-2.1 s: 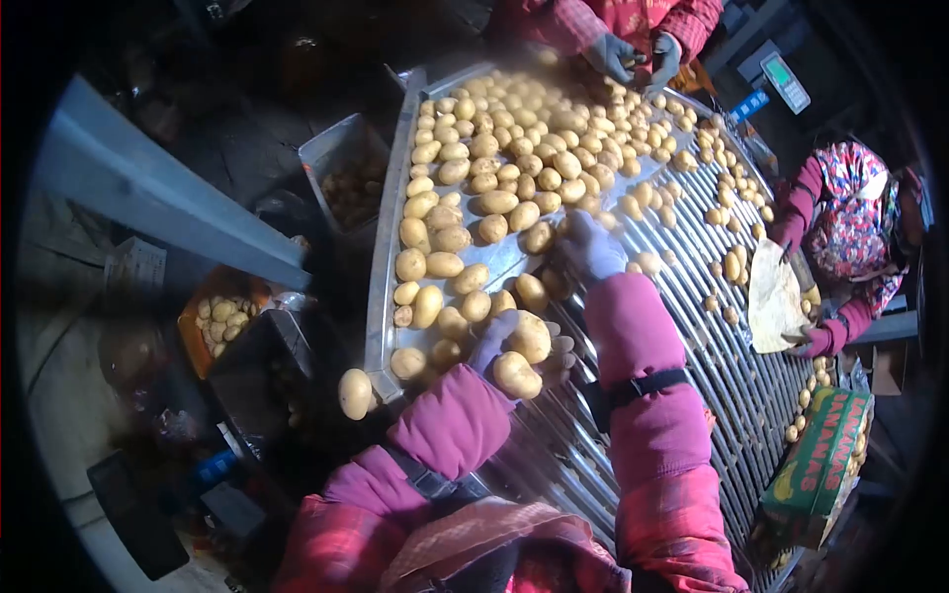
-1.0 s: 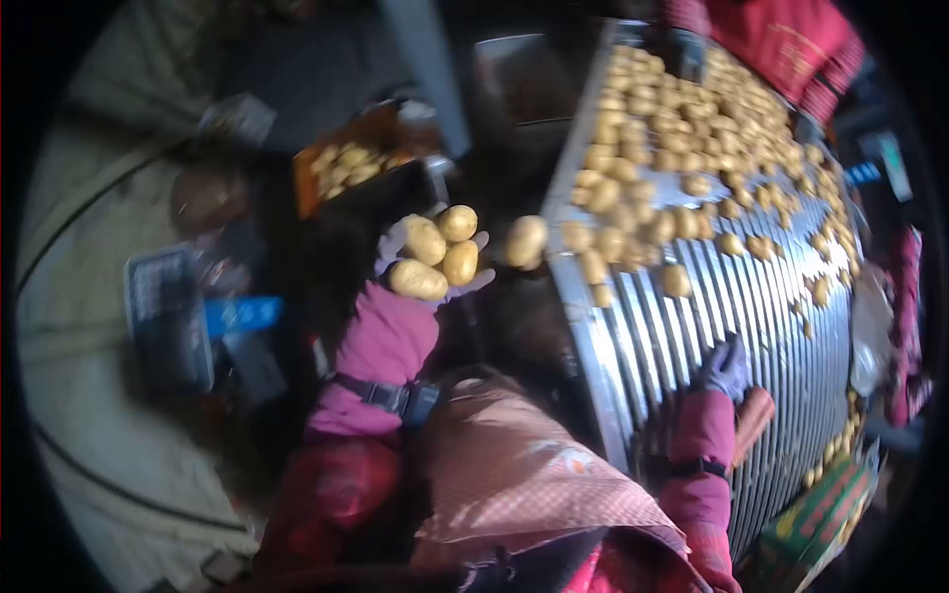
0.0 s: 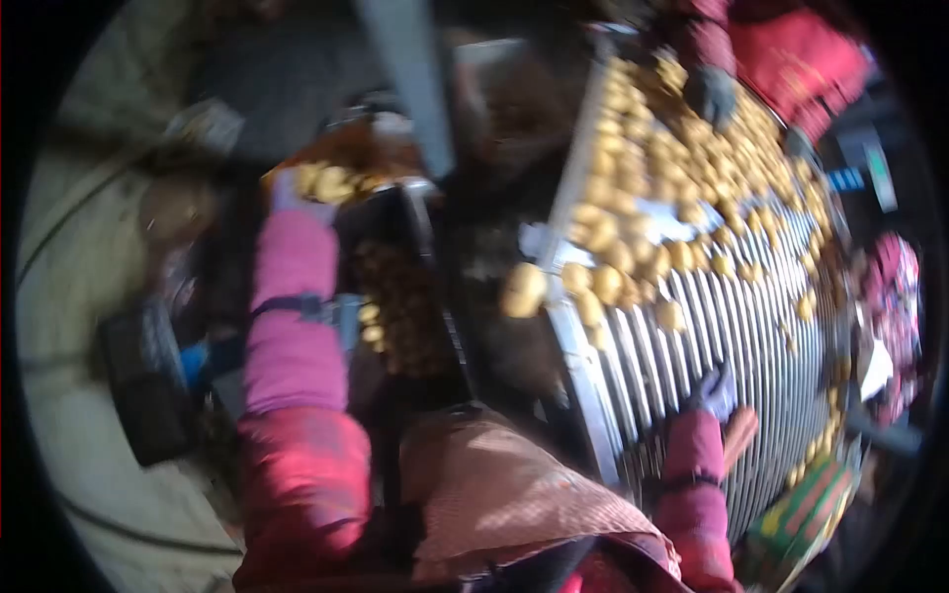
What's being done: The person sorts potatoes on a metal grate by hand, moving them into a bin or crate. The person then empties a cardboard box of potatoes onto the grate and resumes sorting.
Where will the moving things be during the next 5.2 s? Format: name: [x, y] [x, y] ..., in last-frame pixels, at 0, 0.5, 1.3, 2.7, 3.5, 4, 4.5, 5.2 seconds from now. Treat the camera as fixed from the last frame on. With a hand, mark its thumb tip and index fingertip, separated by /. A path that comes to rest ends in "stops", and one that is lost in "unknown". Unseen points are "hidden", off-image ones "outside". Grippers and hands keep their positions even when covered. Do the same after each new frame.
left hand: [319, 187]/[317, 176] [591, 230]/[591, 198] [660, 187]/[673, 167] [653, 281]/[663, 255] [603, 407]/[611, 386] [625, 334]/[607, 323] stops
right hand: [715, 371]/[726, 360] [712, 370]/[727, 360] [713, 373]/[732, 360] [713, 369]/[728, 358] [588, 311]/[576, 277] [660, 239]/[670, 205] [686, 289]/[702, 255] [663, 261]/[674, 224]

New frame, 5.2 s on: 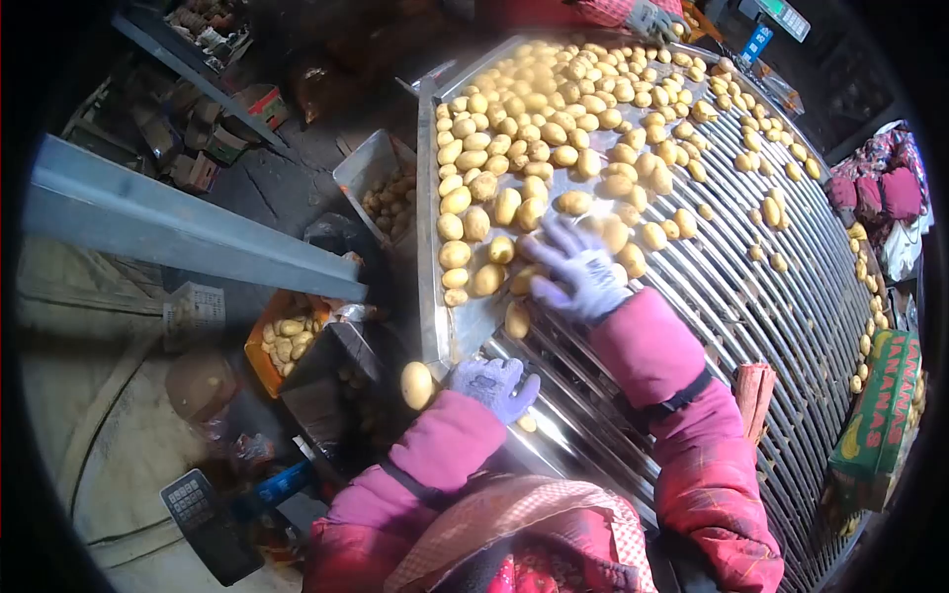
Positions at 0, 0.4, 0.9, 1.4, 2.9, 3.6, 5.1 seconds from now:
oval yellow potato: hidden hidden [519, 322] [519, 322] [524, 369] [521, 369] [382, 456]
left hand: [532, 380]/[512, 381] [532, 378]/[513, 379] [522, 369]/[517, 342] [526, 373]/[516, 329] [535, 382]/[515, 352] [537, 382]/[513, 354] [362, 440]/[381, 438]
right hand: [538, 292]/[530, 250] [605, 263]/[602, 231] [590, 400]/[580, 387] [633, 330]/[639, 302] [668, 238]/[686, 221] [682, 305]/[699, 285] [685, 300]/[699, 281]

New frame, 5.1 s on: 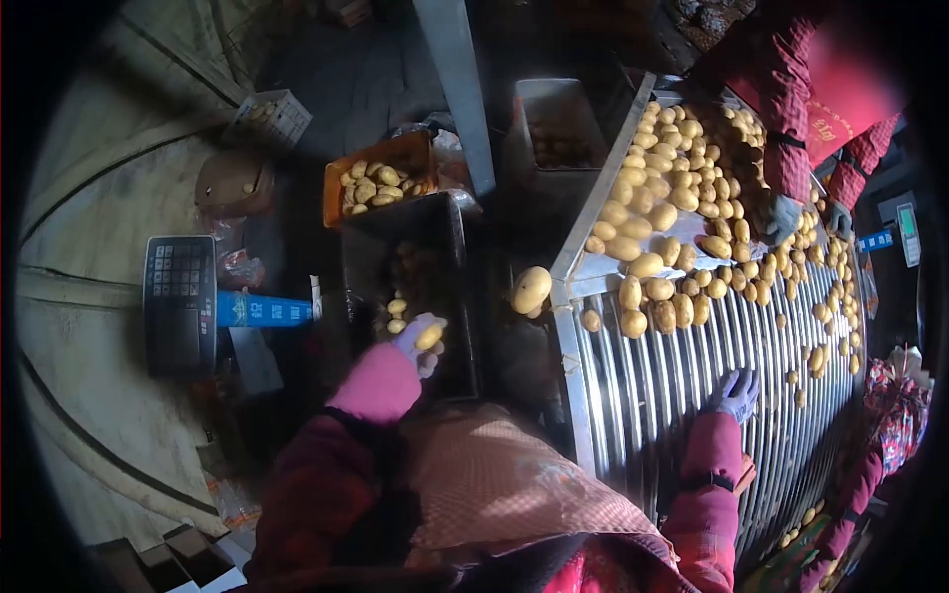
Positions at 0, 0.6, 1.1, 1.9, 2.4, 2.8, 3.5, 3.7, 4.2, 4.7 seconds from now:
green cardboard banana box: [786, 560] [786, 560] [786, 560] [786, 560] [786, 560] [786, 560] [786, 560] [786, 560] [806, 590] outside
tied bundle of red bags: [744, 474] [744, 474] [744, 474] [744, 474] [715, 472] [719, 474] [669, 496] stops
oval yellow potato: [429, 337] [451, 256] hidden hidden hidden hidden hidden hidden hidden hidden
left hand: [423, 310]/[437, 320] [438, 231]/[453, 227] [381, 243]/[392, 242] [663, 406]/[675, 369] [668, 401]/[671, 368] [672, 406]/[674, 377] [749, 530]/[776, 501] outside/[771, 579] outside [704, 569]/[720, 563]
right hand: [735, 372]/[750, 366] [735, 372]/[751, 368] [732, 373]/[749, 367] [708, 526]/[725, 516] [666, 488]/[712, 472] [677, 506]/[717, 485] outside outside/[719, 591] [729, 590]/[729, 582] outside

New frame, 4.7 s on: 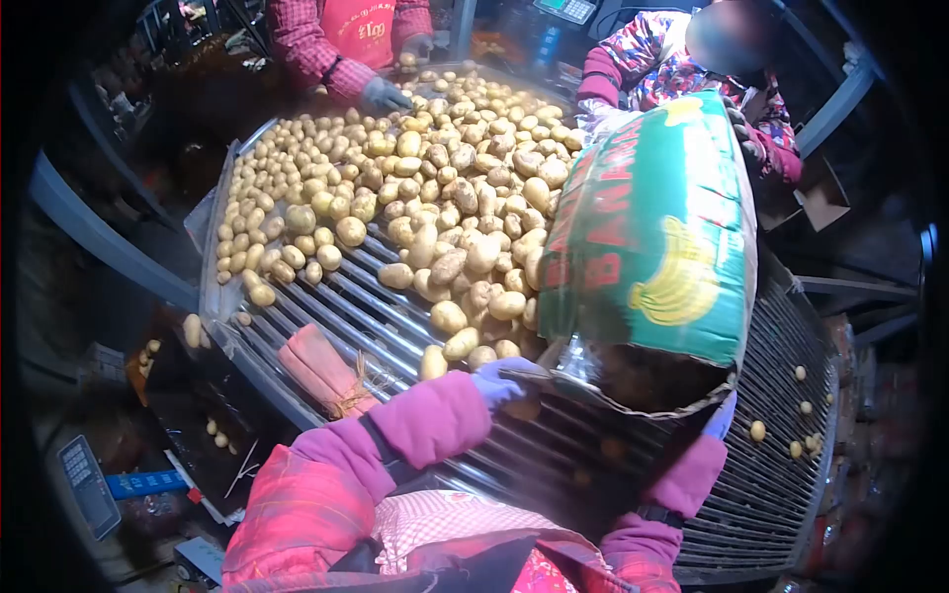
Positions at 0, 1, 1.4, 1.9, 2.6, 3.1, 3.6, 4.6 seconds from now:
green cardboard banana box: [652, 252] [720, 222] [815, 423] [791, 549] [222, 225] [299, 196] [114, 218] hidden
left hand: [526, 400]/[547, 377] [698, 287]/[775, 210] outside unknown
right hand: [730, 388]/[720, 377] [655, 379]/[646, 351] [697, 383]/[683, 353] [853, 98]/outside [439, 400]/[399, 375] [441, 435]/[412, 424] [408, 479]/[389, 471] unknown

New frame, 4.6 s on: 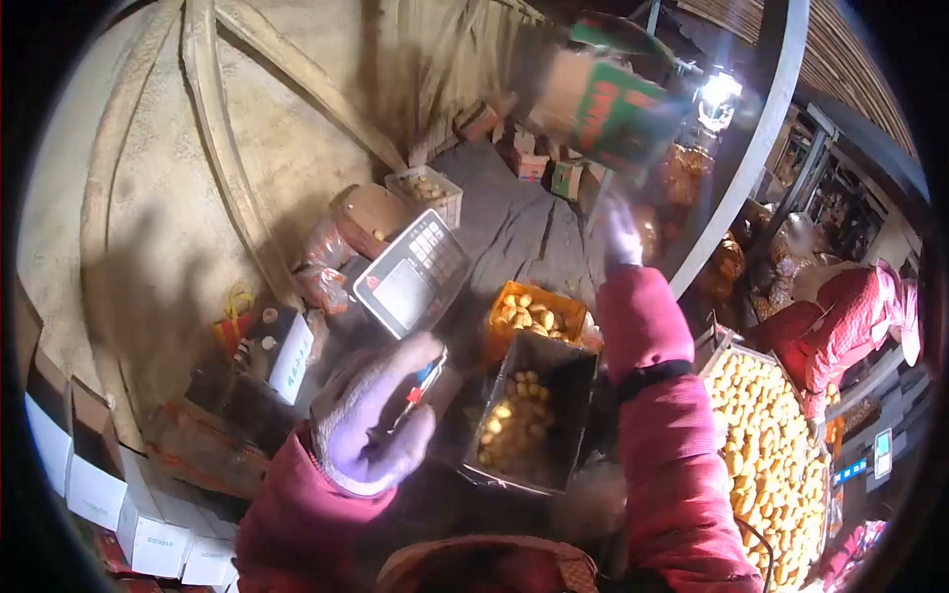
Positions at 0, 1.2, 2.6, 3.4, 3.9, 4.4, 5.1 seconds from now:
green cardboard banana box: [605, 101] [595, 255] stops
pair of large potatoes: hidden hidden outside [723, 514] [599, 396] [588, 335] hidden
small yellow potato: hidden hidden hidden outside outside outside [639, 588]
left hand: [423, 409]/[422, 342] [608, 524]/[617, 516] outside/[703, 588] [726, 482]/[740, 508] [586, 366]/[604, 381] [575, 322]/[587, 333] [647, 591]/[664, 580]
right hand: [605, 203]/[609, 198] [671, 545]/[659, 538] outside [721, 575]/[722, 563] [695, 538]/[690, 530] [738, 582]/[740, 576] outside

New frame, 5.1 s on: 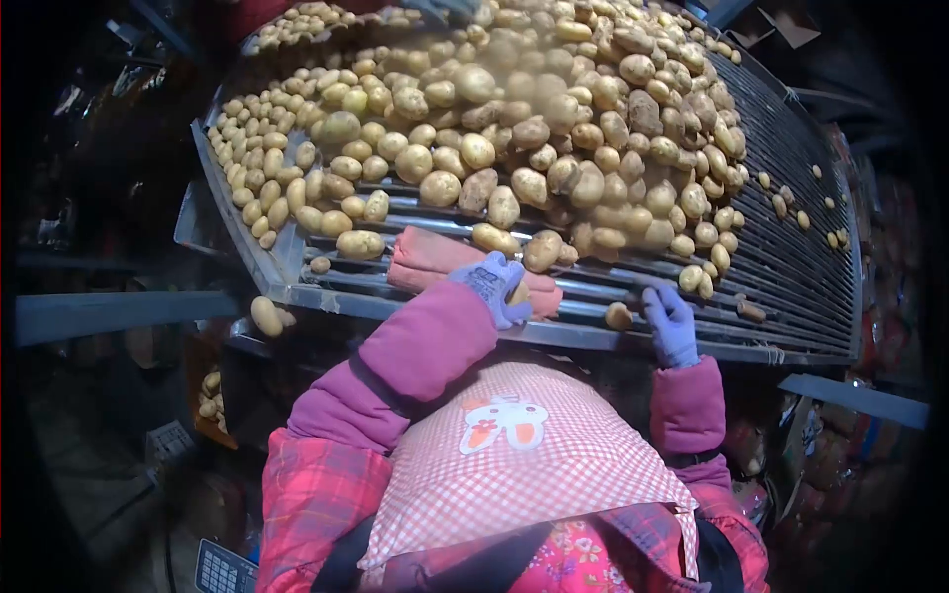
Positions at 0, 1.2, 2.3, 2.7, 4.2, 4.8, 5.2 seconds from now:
large greenish potato: [338, 129] [338, 129] [312, 210] [286, 284] hidden hidden hidden
large pale yellow potato: hidden hidden [325, 259] [302, 332] hidden hidden hidden
left hand: [523, 308]/[511, 267] [316, 232]/[336, 219] [297, 218]/[304, 202] [282, 292]/[264, 277] [181, 396]/[190, 381] [377, 182]/[363, 142] [301, 198]/[294, 159]
right hand: [646, 292]/[637, 279] [397, 178]/[399, 137] [316, 202]/[301, 178] [354, 255]/[336, 245] [312, 313]/[302, 298] [419, 234]/[396, 193] [368, 242]/[344, 205]

